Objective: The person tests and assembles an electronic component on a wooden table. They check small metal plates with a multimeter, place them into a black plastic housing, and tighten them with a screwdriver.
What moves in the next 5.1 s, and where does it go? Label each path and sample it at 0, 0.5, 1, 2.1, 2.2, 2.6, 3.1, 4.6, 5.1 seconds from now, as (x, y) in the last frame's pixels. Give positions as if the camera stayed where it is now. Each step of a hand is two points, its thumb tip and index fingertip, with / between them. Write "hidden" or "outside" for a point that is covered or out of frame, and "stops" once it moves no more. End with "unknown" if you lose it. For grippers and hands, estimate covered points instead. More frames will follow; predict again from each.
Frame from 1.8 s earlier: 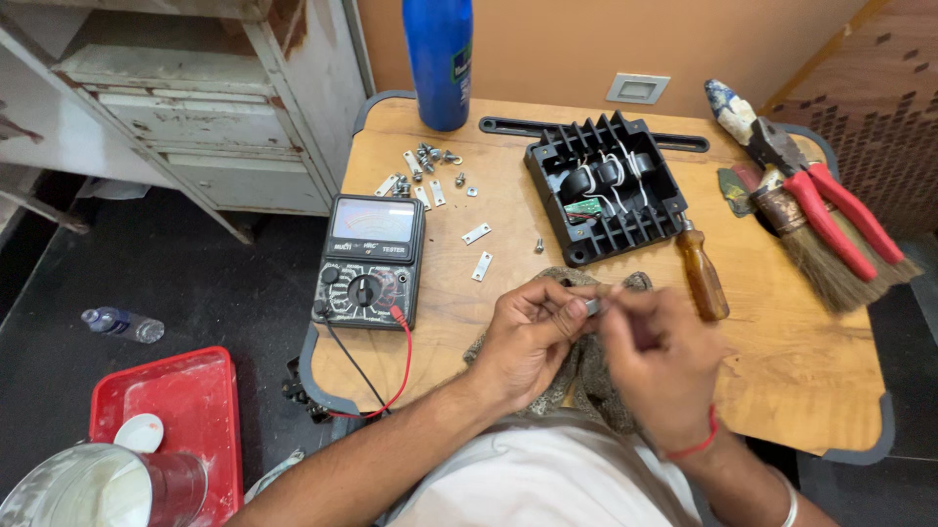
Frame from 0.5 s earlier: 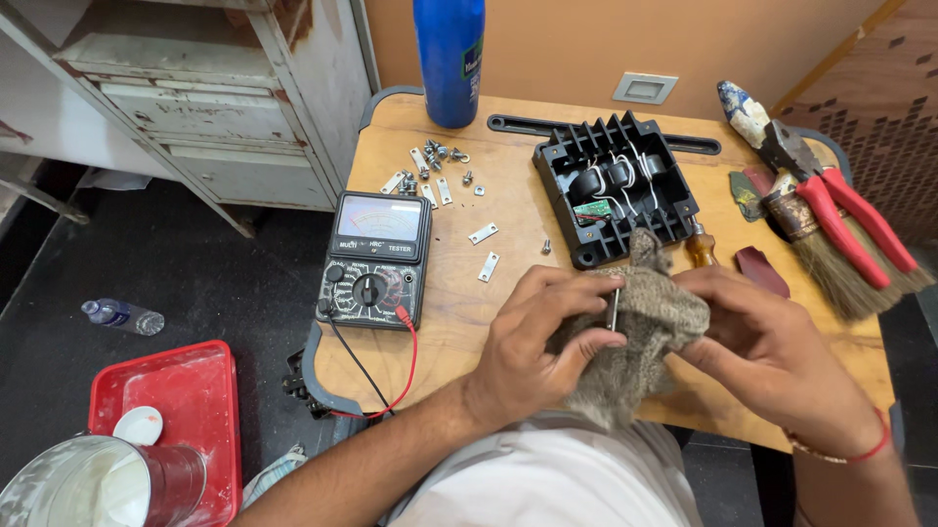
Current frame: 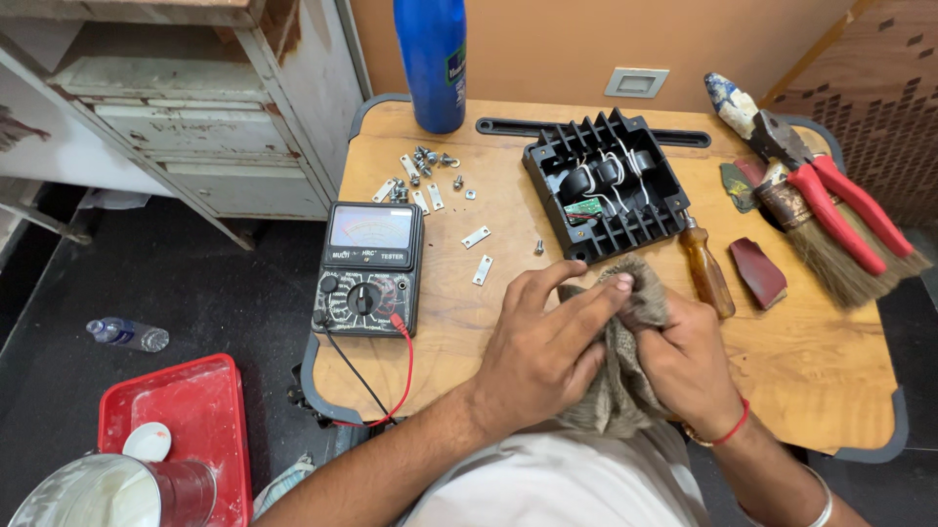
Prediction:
grey-brown cloth rag: (619, 359) (633, 339) (627, 339) (603, 334) (605, 334) (588, 339) (616, 338) stops
small metal plate with two holes: hidden hidden hidden hidden hidden (574, 275) (605, 301) (772, 262) (769, 262)
left hand: (596, 349)/(621, 283) (606, 334)/(608, 305) (608, 353)/(589, 345) (586, 310)/(580, 298) (579, 302)/(575, 298) (549, 274)/(556, 275) (593, 310)/(597, 293) (574, 254)/(656, 140) (667, 233)/(614, 92)
right hand: (626, 305)/(610, 296) (639, 296)/(621, 284) (643, 303)/(616, 301) (615, 314)/(622, 286) (616, 313)/(622, 287) (600, 369)/(590, 311) (621, 302)/(600, 298) (787, 238)/(789, 227) (786, 238)/(790, 227)

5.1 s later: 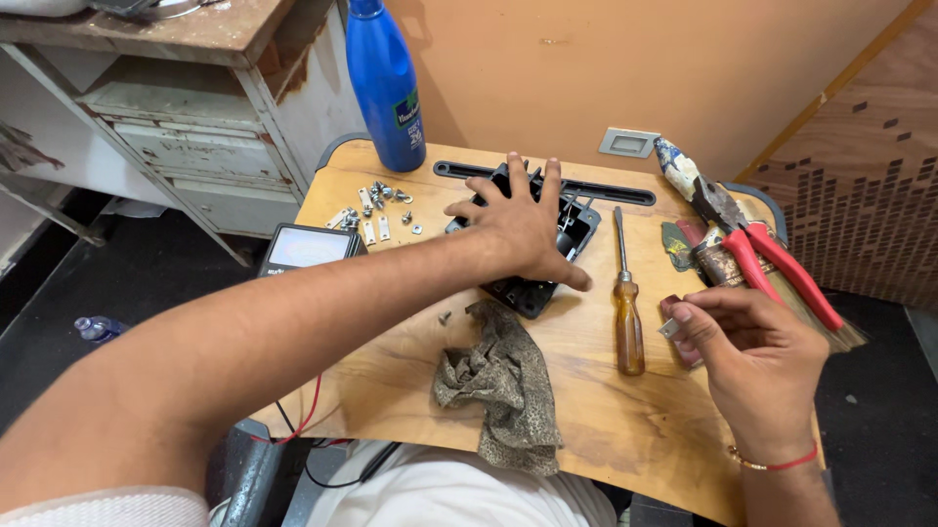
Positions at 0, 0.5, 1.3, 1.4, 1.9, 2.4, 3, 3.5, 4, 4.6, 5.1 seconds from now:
small metal plate with two holes: (668, 328) (666, 327) (636, 308) (633, 306) (605, 287) (590, 282) (590, 282) (586, 284) (590, 286) (581, 283) (582, 284)
black plastic housing with coils: (528, 239) (546, 220) (543, 238) (542, 239) (555, 226) stops
left hand: (586, 292)/(547, 159) (521, 274)/(636, 170) (505, 289)/(615, 194) (502, 291)/(614, 193) (509, 291)/(608, 188) (513, 290)/(607, 188) (515, 292)/(606, 191) (513, 293)/(604, 193) (514, 296)/(602, 195) (514, 296)/(601, 195) (511, 295)/(608, 199)
right hand: (683, 306)/(689, 296) (676, 308)/(680, 300) (660, 311)/(657, 303) (653, 310)/(654, 304) (624, 294)/(625, 291) (606, 286)/(617, 277) (606, 282)/(622, 271) (604, 287)/(622, 279) (608, 286)/(620, 280) (595, 286)/(610, 278) (601, 282)/(615, 269)

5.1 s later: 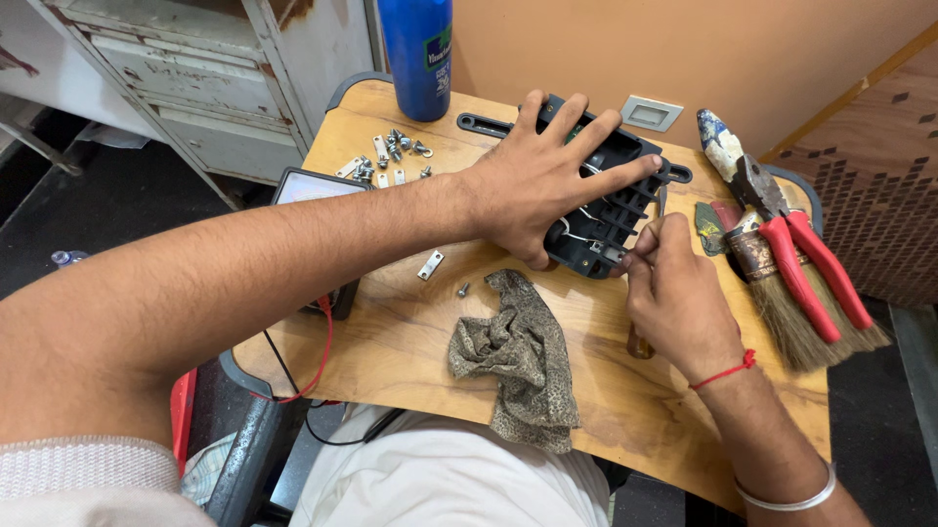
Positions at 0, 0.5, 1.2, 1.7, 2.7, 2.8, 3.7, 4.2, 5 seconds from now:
black plastic housing with coils: (589, 190) (590, 189) (589, 187) (589, 184) (565, 200) (563, 201) (553, 210) stops
left hand: (531, 261)/(657, 165) (534, 261)/(653, 164) (534, 259)/(648, 164) (532, 258)/(650, 163) (557, 270)/(577, 227) (553, 274)/(569, 233) (569, 255)/(589, 217) (572, 248)/(607, 213) (566, 224)/(586, 220)
right hand: (633, 255)/(650, 242) (635, 266)/(643, 244) (627, 260)/(647, 238) (636, 260)/(662, 238) (609, 263)/(617, 233) (610, 264)/(617, 233) (605, 268)/(611, 237) stops

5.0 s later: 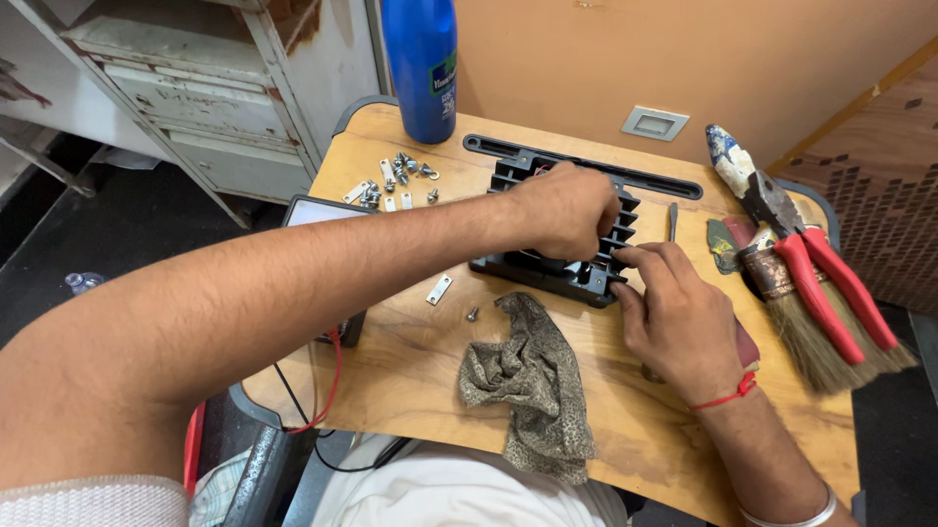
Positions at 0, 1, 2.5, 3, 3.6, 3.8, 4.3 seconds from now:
small metal plate with two holes: hidden hidden hidden hidden (603, 278) (602, 283) (572, 303)
black plastic housing with coils: (558, 228) (564, 231) (559, 229) (557, 232) (580, 221) (581, 225) (592, 252)
left hand: (577, 244)/(597, 239) (590, 269)/(580, 252) (576, 249)/(580, 244) (522, 305)/(598, 170) (525, 296)/(629, 180) (520, 297)/(637, 182) (498, 251)/(665, 244)
right hand: (618, 289)/(621, 255) (617, 290)/(624, 259) (614, 287)/(619, 254) (615, 290)/(620, 260) (619, 300)/(627, 270) (617, 305)/(626, 276) (570, 325)/(596, 304)

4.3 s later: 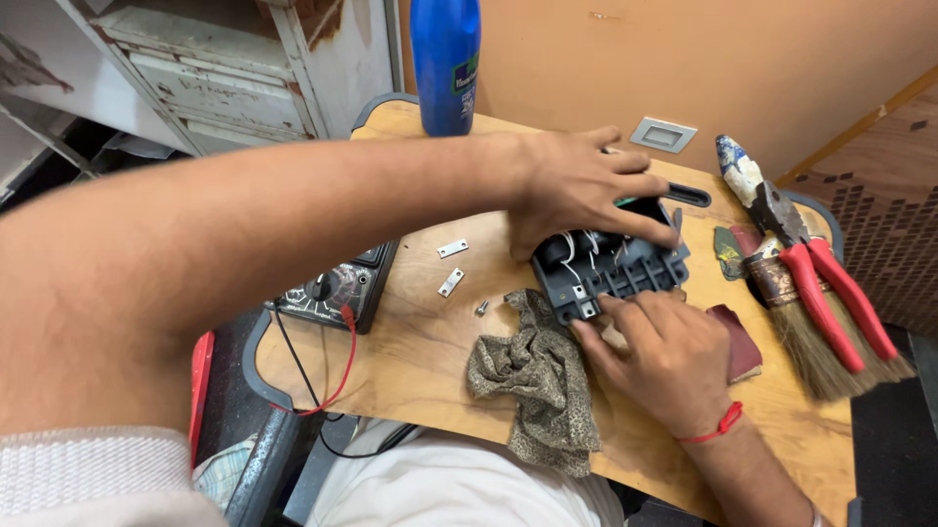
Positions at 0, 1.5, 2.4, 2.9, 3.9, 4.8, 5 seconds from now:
grey-brown cloth rag: (536, 378) (536, 419) (546, 402) (546, 402) (546, 402) (562, 414) (568, 405)
small metal plate with two holes: (583, 302) hidden (559, 278) stops
small metal screw: (481, 307) (481, 307) (481, 307) (457, 384) hidden hidden hidden
small square metal washer: (458, 206) (458, 206) (466, 229) (474, 252) (525, 327) hidden hidden
left hand: (510, 251)/(674, 249) (420, 204)/(424, 193) (456, 199)/(463, 199) (459, 259)/(456, 258) (513, 349)/(513, 337) (555, 368)/(562, 345) (569, 358)/(558, 343)
right hand: (579, 325)/(606, 305) (516, 313)/(510, 291) (502, 343)/(491, 328) (477, 399)/(471, 375) (673, 342)/(661, 347) (587, 361)/(581, 349) (605, 346)/(596, 341)

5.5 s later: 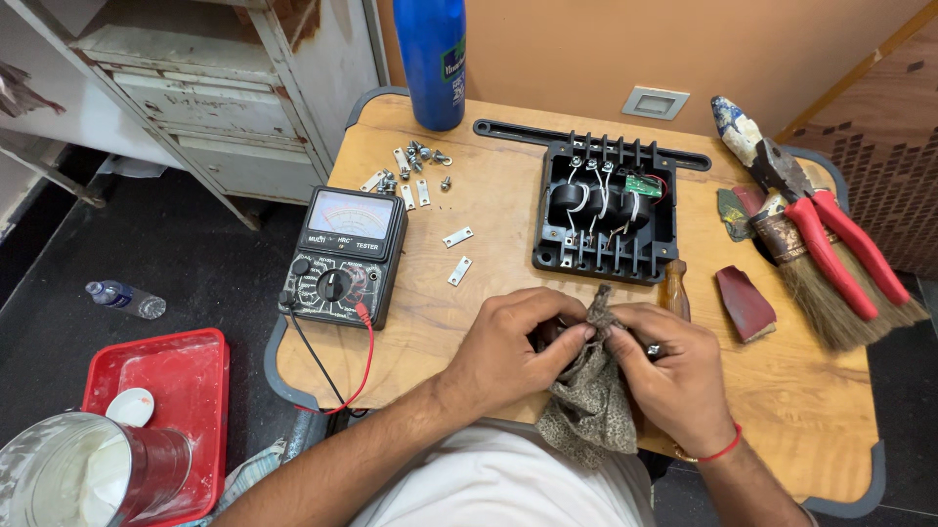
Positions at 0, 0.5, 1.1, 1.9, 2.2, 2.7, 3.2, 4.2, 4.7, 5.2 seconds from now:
grey-brown cloth rag: (591, 388) (599, 385) (594, 385) (589, 380) (610, 391) stops
small metal screw: (654, 350) hidden hidden hidden (660, 333) (652, 324) (644, 315) (610, 332) (601, 348) (612, 323)
small square metal washer: hidden hidden hidden (556, 275) (568, 284) (590, 300) (612, 317) (603, 335) (598, 352) (610, 325)
left hand: (585, 335)/(580, 318) (587, 327)/(595, 315) (599, 332)/(600, 315) (548, 279)/(557, 276) (554, 283)/(566, 284) (603, 335)/(602, 327) (599, 312)/(611, 305) (601, 343)/(612, 332) (586, 355)/(589, 349) (605, 342)/(611, 333)
right hand: (613, 328)/(606, 315) (618, 322)/(617, 311) (614, 326)/(611, 319) (633, 319)/(660, 294) (683, 342)/(670, 316) (659, 313)/(661, 300) (664, 324)/(656, 303) (621, 346)/(625, 328) (607, 362)/(611, 345) (616, 330)/(613, 303)

